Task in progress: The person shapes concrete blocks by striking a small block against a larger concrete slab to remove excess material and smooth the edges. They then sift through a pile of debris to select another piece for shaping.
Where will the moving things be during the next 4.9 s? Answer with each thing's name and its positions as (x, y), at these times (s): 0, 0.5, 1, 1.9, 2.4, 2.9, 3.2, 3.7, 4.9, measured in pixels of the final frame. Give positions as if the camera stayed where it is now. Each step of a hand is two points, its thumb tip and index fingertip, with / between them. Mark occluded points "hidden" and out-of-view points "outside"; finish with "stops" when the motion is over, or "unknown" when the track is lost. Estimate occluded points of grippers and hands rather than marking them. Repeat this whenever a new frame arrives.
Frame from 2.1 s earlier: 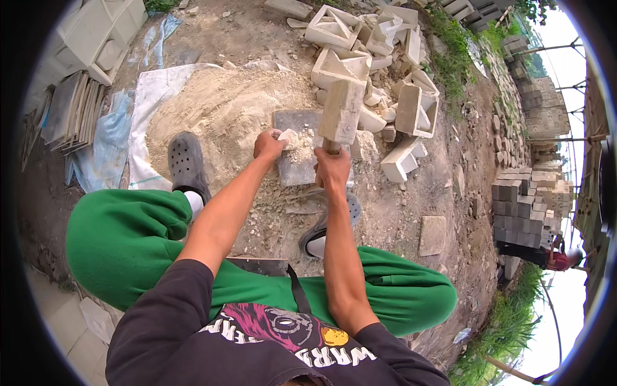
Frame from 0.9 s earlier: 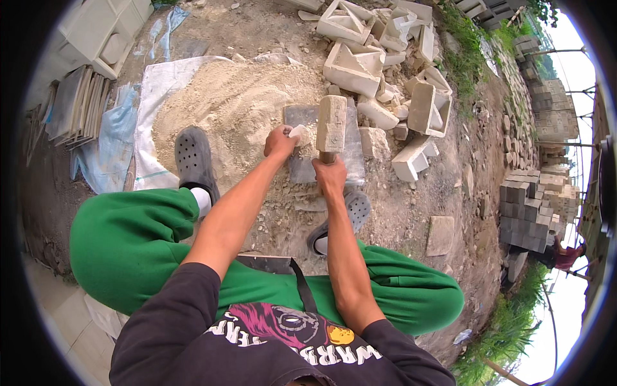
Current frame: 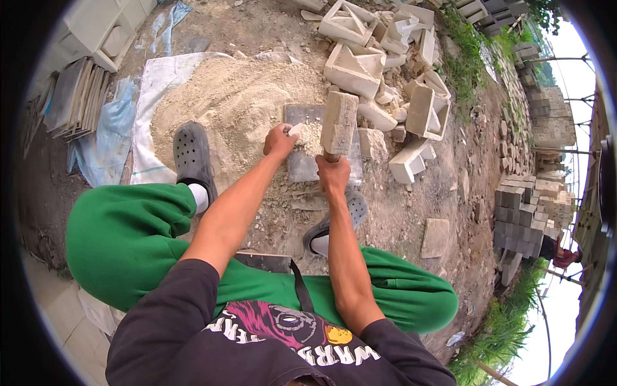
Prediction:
wooden block-headed mallet: (338, 124) (345, 128) (323, 139) (337, 147) (334, 135) (321, 137) (341, 141) (345, 148) (316, 133)
small pale concrete chunk: (296, 131) (297, 133) (306, 134) (273, 130) stops
left hand: (297, 137)/(288, 130) (298, 137)/(290, 130) (302, 141)/(302, 122) (300, 131)/(308, 115) (293, 149)/(301, 132) (299, 156)/(303, 144) (301, 159)/(302, 140) (308, 155)/(310, 135) (289, 146)/(283, 126)
right hand: (317, 159)/(323, 159) (322, 159)/(328, 163) (311, 175)/(318, 177) (310, 169)/(310, 173) (313, 168)/(317, 173) (310, 172)/(314, 174) (320, 170)/(324, 174) (324, 175)/(327, 180) (302, 171)/(306, 176)

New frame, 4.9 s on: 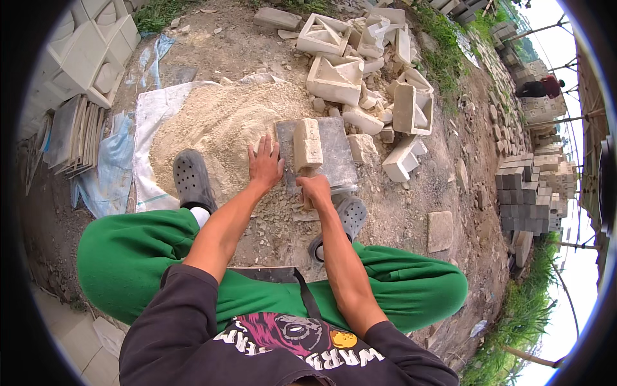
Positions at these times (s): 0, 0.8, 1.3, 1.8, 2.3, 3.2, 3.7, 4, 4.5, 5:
wooden block-headed mallet: (308, 145) (309, 144) (333, 151) (333, 137) (310, 157) (310, 152) (299, 148) (300, 147) (319, 147) (312, 135)
left hand: (283, 161)/(276, 142) (283, 165)/(276, 147) (296, 178)/(292, 158) (271, 162)/(259, 140) (270, 164)/(261, 142) unknown
right hand: (298, 183)/(303, 188) (301, 180)/(304, 186) (314, 182)/(316, 187) (315, 172)/(316, 178) (302, 192)/(307, 195) (303, 188)/(310, 193) (294, 183)/(302, 181) (297, 185)/(304, 187) (312, 181)/(317, 186) (302, 171)/(306, 174)

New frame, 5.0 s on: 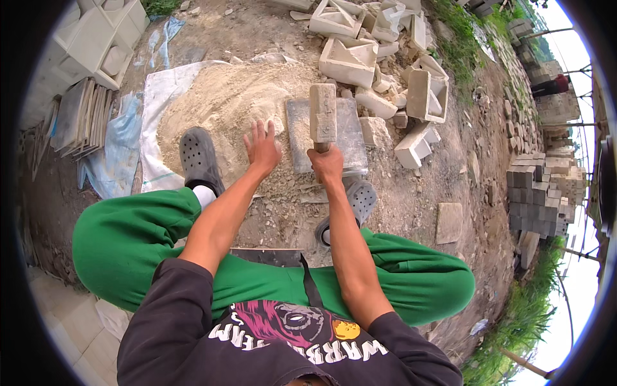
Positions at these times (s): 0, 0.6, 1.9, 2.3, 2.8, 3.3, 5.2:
wooden block-headed mallet: (323, 115) (312, 110) (342, 121) (331, 120) (321, 128) (316, 128) (378, 114)
flat gray square slab: (326, 136) (326, 136) (326, 136) (326, 136) (326, 136) (326, 136) (302, 93)
left hand: (277, 144)/(269, 122) (275, 145)/(268, 122) (279, 148)/(270, 122) (277, 149)/(268, 122) (278, 151)/(269, 121) (280, 151)/(270, 122) (277, 107)/(280, 117)
right hand: (312, 152)/(316, 155) (302, 149)/(308, 150) (319, 152)/(325, 156) (315, 160)/(321, 162) (311, 165)/(318, 168) (309, 165)/(320, 166) (349, 143)/(351, 146)

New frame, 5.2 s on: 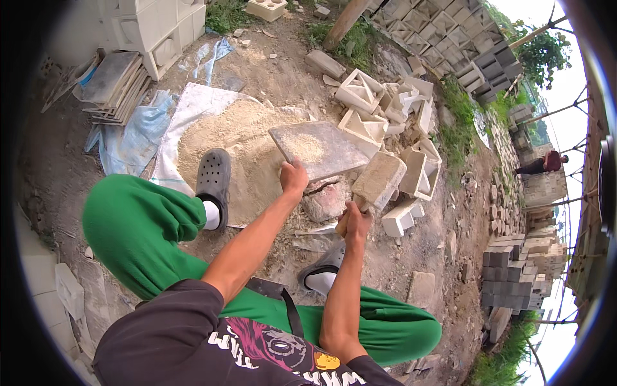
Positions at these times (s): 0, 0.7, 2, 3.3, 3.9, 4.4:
wooden block-headed mallet: (378, 182) (307, 168) (353, 201) (337, 199) (338, 198) (343, 180)
small pale concrete chunk: (288, 172) (288, 172) (288, 172) (314, 181) stops
flat gray square slab: (319, 151) (278, 135) (318, 187) (324, 190) stops
left hand: (296, 156)/(295, 166) (255, 150)/(256, 151) (299, 211)/(293, 205) (312, 191)/(310, 167) (308, 189)/(312, 172) (309, 188)/(310, 175)
right hand: (349, 201)/(350, 205) (292, 202)/(297, 204) (331, 220)/(331, 225) (318, 220)/(321, 223) (317, 218)/(322, 222) (323, 205)/(324, 210)

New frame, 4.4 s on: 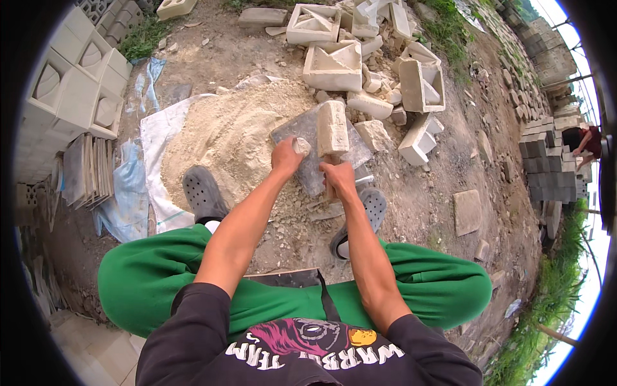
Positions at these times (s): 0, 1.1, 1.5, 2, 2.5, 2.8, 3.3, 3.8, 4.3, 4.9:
wooden block-headed mallet: (333, 129) (325, 133) (321, 134) (324, 142) (330, 139) (325, 135) (319, 134) (322, 139) (333, 140) (321, 136)

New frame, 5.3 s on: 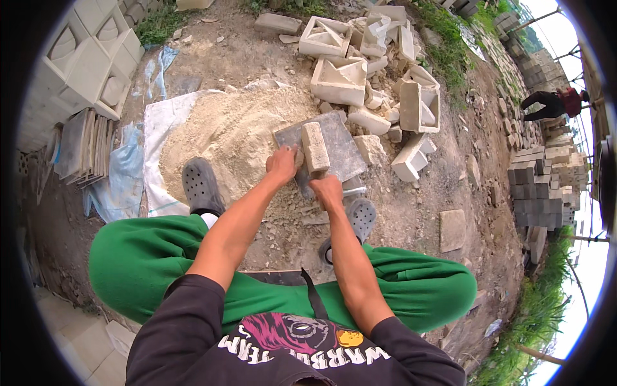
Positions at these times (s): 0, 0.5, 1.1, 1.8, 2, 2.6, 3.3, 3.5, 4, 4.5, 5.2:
wooden block-headed mallet: (315, 149) (320, 151) (327, 144) (328, 125) (338, 128) (333, 135) (312, 135) (334, 109) (333, 124) (318, 145) (335, 124)
left hand: (296, 167)/(294, 148) (300, 167)/(296, 145) (295, 160)/(287, 148) (291, 160)/(282, 149) (296, 160)/(286, 148) (293, 160)/(284, 148) (291, 159)/(284, 146) (292, 162)/(287, 147) (294, 159)/(288, 145) (294, 160)/(281, 136) (292, 161)/(277, 139)
right hand: (313, 183)/(320, 186) (314, 182)/(321, 186) (317, 178)/(323, 185) (314, 161)/(319, 162) (317, 155)/(319, 157) (312, 162)/(318, 166) (304, 171)/(310, 170) (319, 148)/(325, 149) (320, 157)/(324, 161) (306, 177)/(315, 179) (318, 158)/(321, 162)

